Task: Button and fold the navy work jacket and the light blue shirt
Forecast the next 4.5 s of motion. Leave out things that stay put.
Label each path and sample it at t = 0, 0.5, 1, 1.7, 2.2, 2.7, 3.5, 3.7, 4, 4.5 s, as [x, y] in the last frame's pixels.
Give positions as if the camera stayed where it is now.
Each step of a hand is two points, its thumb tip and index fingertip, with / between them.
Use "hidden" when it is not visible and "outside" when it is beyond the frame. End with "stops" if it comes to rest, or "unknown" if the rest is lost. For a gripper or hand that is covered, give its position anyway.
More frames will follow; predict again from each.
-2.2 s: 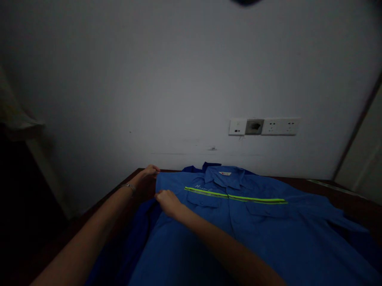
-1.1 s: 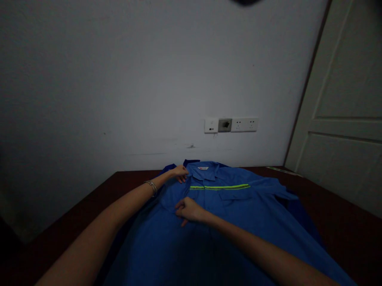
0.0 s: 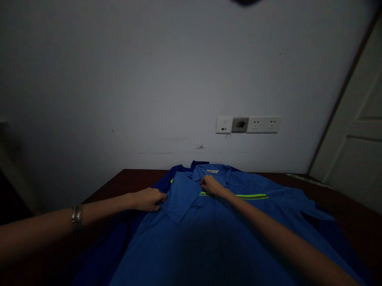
light blue shirt: [218, 234] [218, 236] [216, 237] [221, 223] [232, 228] [224, 223] [221, 232] [219, 232] [219, 231] [216, 230]
left hand: [158, 208]/[161, 206] [158, 207]/[162, 207] [164, 215]/[169, 208] [253, 175]/[253, 173] [290, 185]/[289, 182] [286, 164]/[293, 167] [235, 195]/[226, 199] [237, 202]/[228, 202] [225, 194]/[217, 193] [220, 195]/[214, 193]
right hand: [204, 187]/[201, 187] [213, 191]/[210, 192] [215, 191]/[212, 191] [324, 204]/[328, 211] [315, 209]/[319, 212] [323, 206]/[324, 202] [292, 229]/[281, 227] [290, 228]/[279, 226] [275, 224]/[264, 220] [271, 227]/[265, 230]

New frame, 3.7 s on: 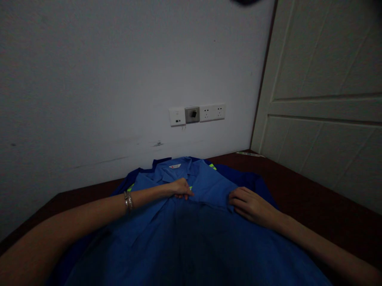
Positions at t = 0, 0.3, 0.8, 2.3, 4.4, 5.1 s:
light blue shirt: [179, 234] [178, 234] [177, 232] [182, 242] outside outside
left hand: [195, 195]/[187, 198] [184, 190]/[176, 191] [182, 192]/[175, 192] [166, 188]/[167, 188] unknown
right hand: [236, 205]/[229, 206] [224, 207]/[216, 206] [222, 210]/[218, 215] [209, 167]/[208, 162] unknown

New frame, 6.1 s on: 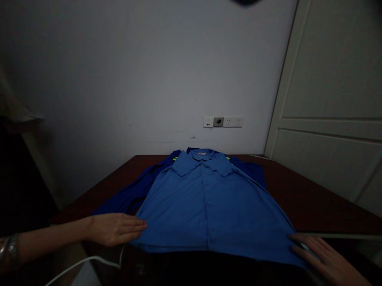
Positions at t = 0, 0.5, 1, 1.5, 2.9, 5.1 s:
light blue shirt: [207, 202] [207, 202] [206, 198] [209, 157] [202, 176] [203, 167]
left hand: [130, 236]/[144, 239] [129, 229]/[140, 229] [127, 202]/[136, 205] [163, 132]/[165, 129] unknown
right hand: [307, 259]/[291, 249] [318, 257]/[299, 241] [319, 228]/[306, 218] [256, 141]/[254, 140] [228, 154]/[226, 151] [229, 154]/[224, 152]

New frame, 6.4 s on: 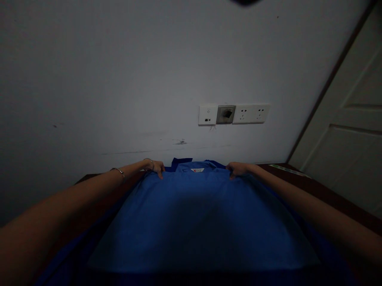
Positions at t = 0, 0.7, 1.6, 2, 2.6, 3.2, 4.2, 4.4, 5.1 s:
light blue shirt: [200, 214] [201, 220] hidden outside outside [342, 229] stops
navy work jacket: [197, 279] [197, 279] [197, 279] [197, 279] [197, 279] [197, 279] [185, 248] [188, 243] [189, 249]
left hand: [161, 180]/[164, 178] [157, 170]/[160, 167] [239, 121]/[245, 118] [287, 150]/[287, 150] [314, 169]/[314, 165] [235, 151]/[231, 147] [183, 173]/[187, 175] [183, 174]/[186, 175] [185, 177]/[187, 179]
right hand: [233, 179]/[228, 177] [240, 171]/[235, 166] unknown

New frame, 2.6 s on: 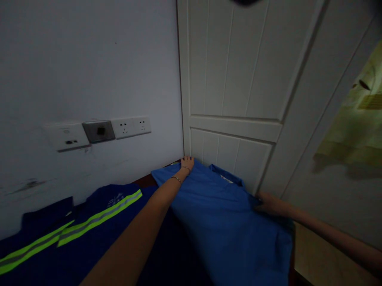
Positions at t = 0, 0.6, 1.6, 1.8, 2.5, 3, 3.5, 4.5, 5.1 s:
light blue shirt: [227, 222] [178, 211] stops
navy work jacket: [90, 250] [90, 250] outside outside outside outside outside outside outside
left hand: [191, 162]/[192, 158] [130, 171]/[128, 167] [44, 239]/[56, 237] [45, 240]/[56, 237] [49, 243]/[58, 241] [41, 254]/[53, 253] [50, 252]/[58, 250] [60, 246]/[63, 244] [59, 247]/[60, 243]

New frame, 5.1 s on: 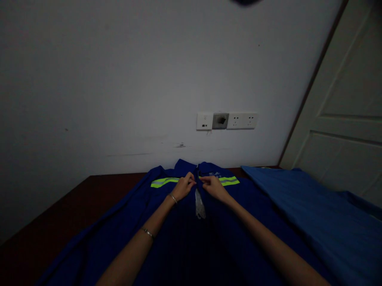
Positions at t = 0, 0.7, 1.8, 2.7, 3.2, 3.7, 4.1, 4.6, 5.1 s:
left hand: [195, 183]/[195, 181] [194, 185]/[195, 180] [194, 185]/[195, 183] [196, 184]/[194, 188] [195, 185]/[194, 187] [194, 187]/[195, 188] [196, 183]/[192, 190] [195, 183]/[195, 188] [197, 187]/[196, 187]

